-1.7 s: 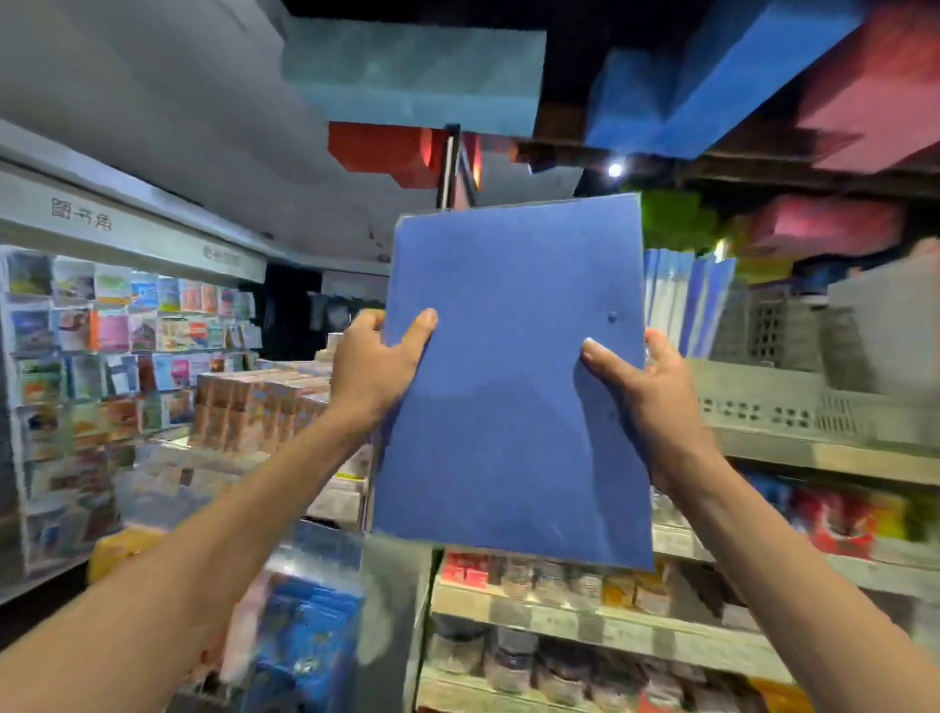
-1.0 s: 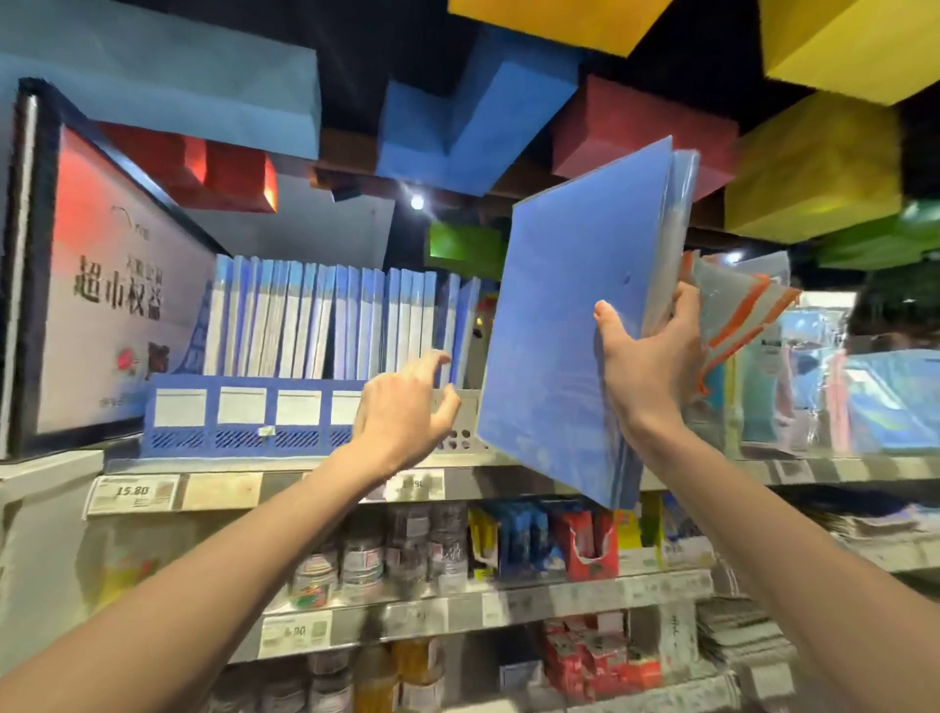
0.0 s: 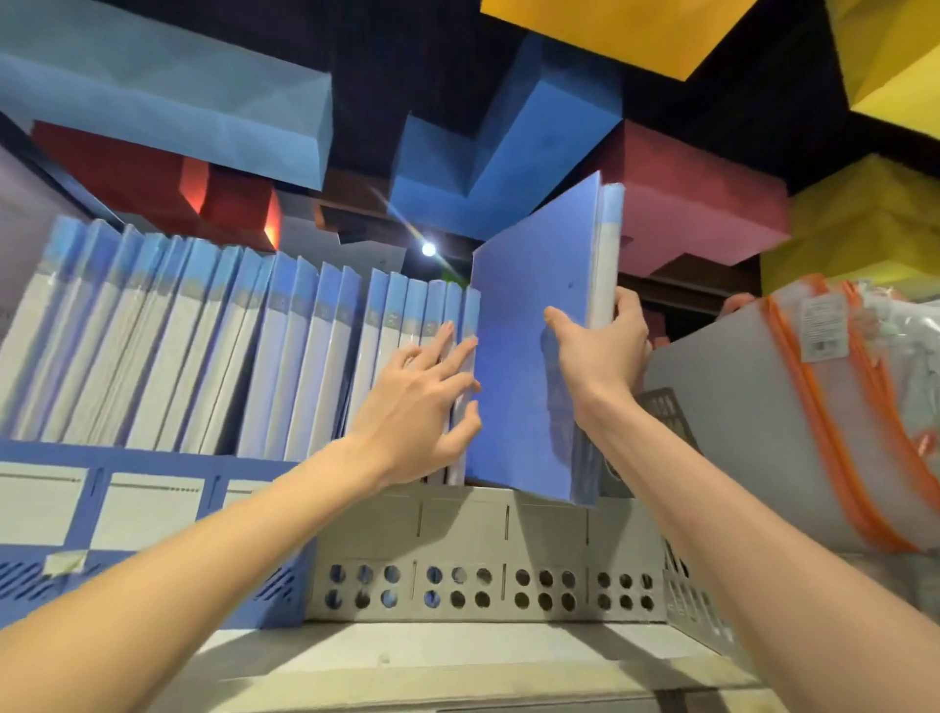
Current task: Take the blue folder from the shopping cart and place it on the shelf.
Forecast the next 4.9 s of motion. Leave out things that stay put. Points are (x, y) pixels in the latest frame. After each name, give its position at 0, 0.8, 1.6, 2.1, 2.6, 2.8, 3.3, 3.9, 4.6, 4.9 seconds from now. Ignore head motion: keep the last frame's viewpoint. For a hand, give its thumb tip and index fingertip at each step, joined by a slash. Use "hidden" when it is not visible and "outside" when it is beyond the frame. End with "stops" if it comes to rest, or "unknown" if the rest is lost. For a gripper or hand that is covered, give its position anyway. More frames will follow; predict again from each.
blue plastic folder: (532, 345) (504, 364) (466, 356) (465, 388) stops
blue plastic folder: (599, 316) (543, 347) (523, 371) (514, 361) (510, 366) (511, 340) (491, 368) (491, 388) (501, 415) (501, 415)
left hand: (474, 409)/(475, 397) (482, 402)/(484, 389) (484, 423)/(498, 348) (480, 450)/(496, 365) (482, 447)/(496, 369) (484, 439)/(497, 370) (481, 439)/(483, 343) (479, 440)/(479, 346) (432, 514)/(445, 423) unknown
right hand: (557, 305)/(593, 292) (527, 342)/(521, 358) (547, 375)/(530, 398) (535, 385)/(522, 400) (533, 386)/(517, 402) (526, 389)/(508, 389) (496, 426)/(499, 412) (490, 426)/(485, 413) (498, 540)/(474, 534) unknown

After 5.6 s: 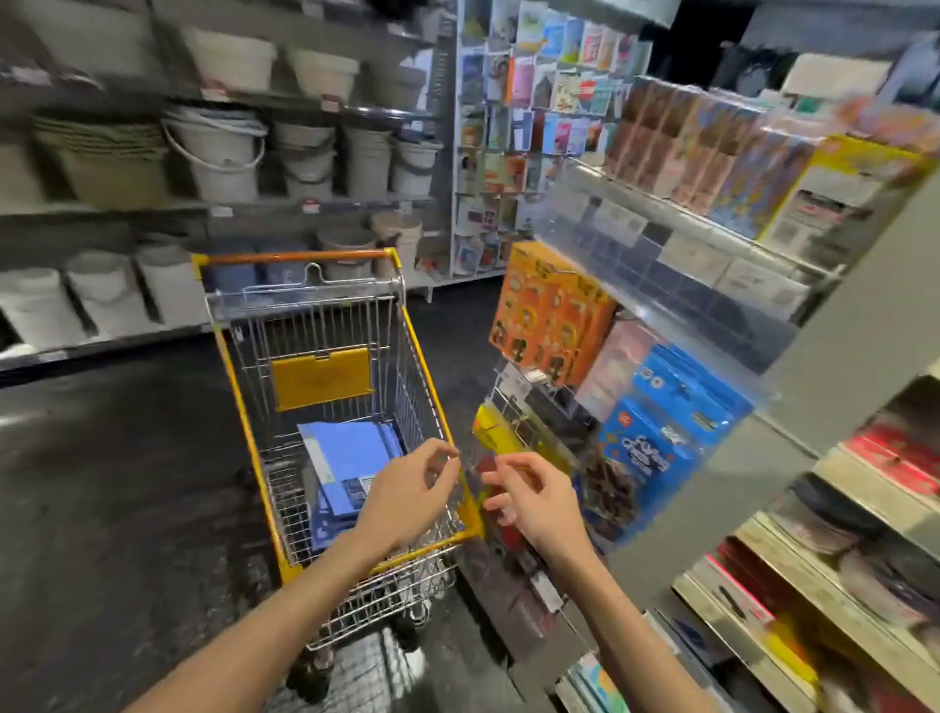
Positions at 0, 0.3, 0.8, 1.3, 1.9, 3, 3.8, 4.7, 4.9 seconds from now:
blue plastic folder: (352, 468) (352, 468) (352, 468) (352, 468) (359, 462) (379, 442) (384, 432) (362, 397) (358, 388)
blue plastic folder: hidden hidden hidden hidden hidden (346, 449) (356, 426) (341, 382) (341, 372)
left hand: (460, 458)/(461, 457) (352, 426)/(358, 420) (339, 433)/(339, 437) (338, 458)/(324, 467) (340, 462)/(327, 468) (334, 453)/(327, 472) (358, 433)/(357, 433) (349, 380)/(349, 396) (351, 370)/(345, 386)
right hand: (498, 467)/(494, 467) (384, 434)/(379, 433) (376, 430)/(374, 430) (383, 448)/(383, 453) (376, 444)/(375, 447) (370, 436)/(378, 434) (380, 424)/(376, 428) (358, 390)/(352, 388) (354, 378)/(349, 377)

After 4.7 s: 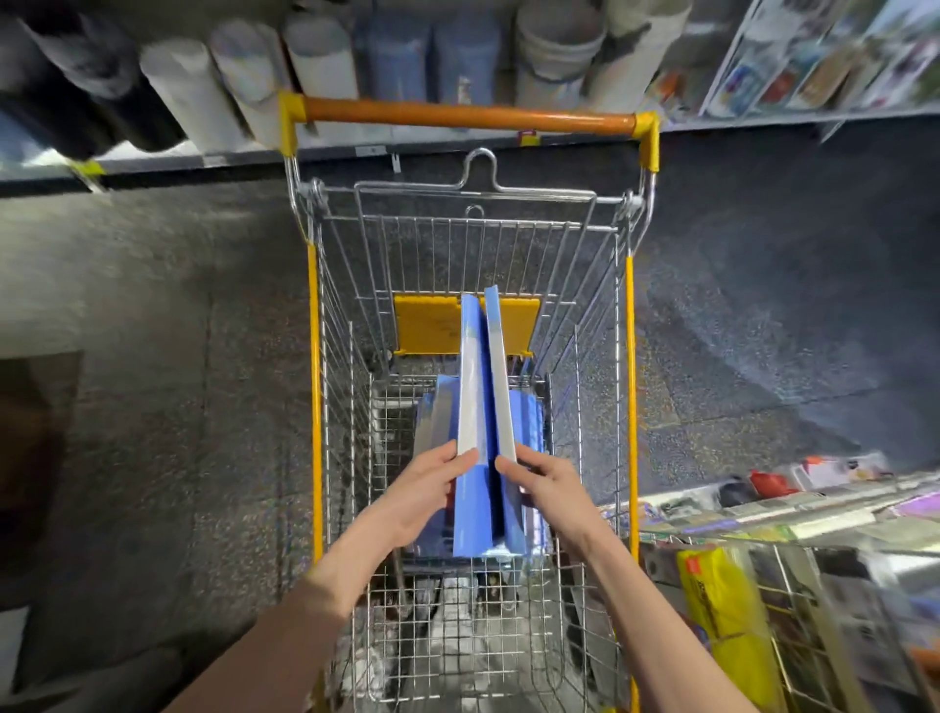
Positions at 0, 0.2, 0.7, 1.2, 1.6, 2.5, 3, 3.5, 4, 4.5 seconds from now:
blue plastic folder: (505, 419) (502, 413) (551, 408) (931, 297) hidden hidden hidden hidden hidden hidden
blue plastic folder: (473, 423) (475, 418) (515, 426) (625, 397) hidden hidden hidden hidden hidden hidden
left hand: (486, 446)/(482, 436) (491, 446)/(479, 429) (533, 462)/(542, 411) (538, 340)/(481, 318) unknown
right hand: (497, 465)/(489, 446) (494, 459)/(487, 435) (519, 451)/(515, 450) outside unknown

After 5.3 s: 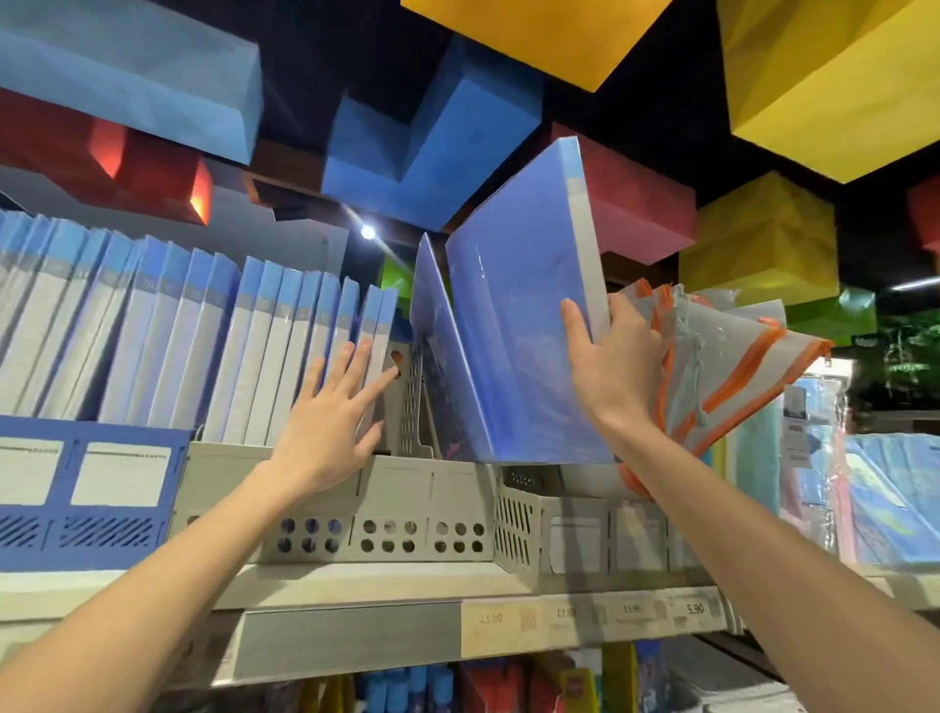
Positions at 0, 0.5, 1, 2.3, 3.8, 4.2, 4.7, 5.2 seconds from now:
blue plastic folder: (529, 309) (609, 150) (439, 247) (367, 355) (414, 386) (391, 381) stops
left hand: (381, 420)/(393, 360) (364, 426)/(377, 362) (363, 404)/(376, 367) (333, 402)/(363, 371) (417, 394)/(435, 357) (416, 398)/(434, 345) (397, 390)/(415, 342) (395, 390)/(413, 346)
right hand: (570, 296)/(577, 314) (672, 191)/(689, 242) (516, 263)/(527, 303) (380, 342)/(367, 345) (462, 339)/(456, 316) (489, 351)/(497, 372) (479, 345)/(475, 347) (488, 365)/(490, 354)

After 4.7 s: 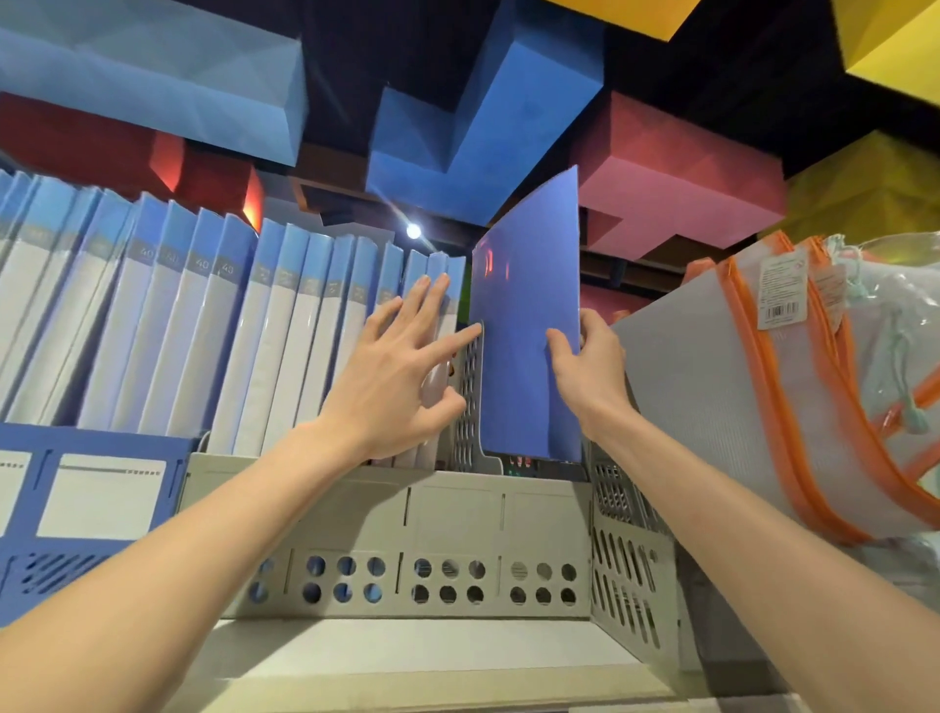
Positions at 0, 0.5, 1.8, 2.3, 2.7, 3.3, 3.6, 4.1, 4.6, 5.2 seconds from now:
blue plastic folder: (529, 323) (538, 340) (563, 387) hidden hidden hidden hidden hidden hidden hidden
left hand: (455, 384)/(476, 322) (453, 385)/(474, 327) (167, 443)/(180, 488) unknown
right hand: (558, 326)/(553, 329) (570, 351)/(574, 337) (371, 430)/(377, 423) unknown

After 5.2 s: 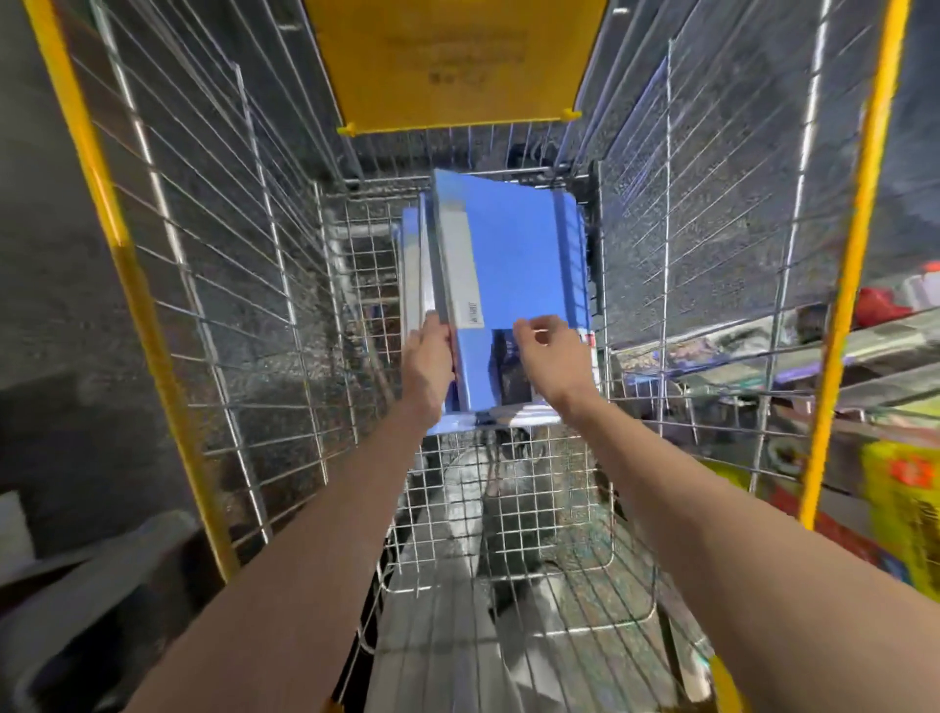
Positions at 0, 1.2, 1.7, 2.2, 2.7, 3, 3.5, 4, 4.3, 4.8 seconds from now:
bunch of blue plastic folders: (507, 291) (545, 279) (584, 259) (651, 278) hidden hidden hidden hidden hidden hidden
left hand: (435, 320)/(467, 346) (468, 254)/(514, 283) (495, 256)/(520, 293) (569, 251)/(552, 268) unknown
right hand: (515, 318)/(523, 331) (523, 287)/(553, 275) (571, 298)/(604, 291) (693, 372)/(732, 358) unknown

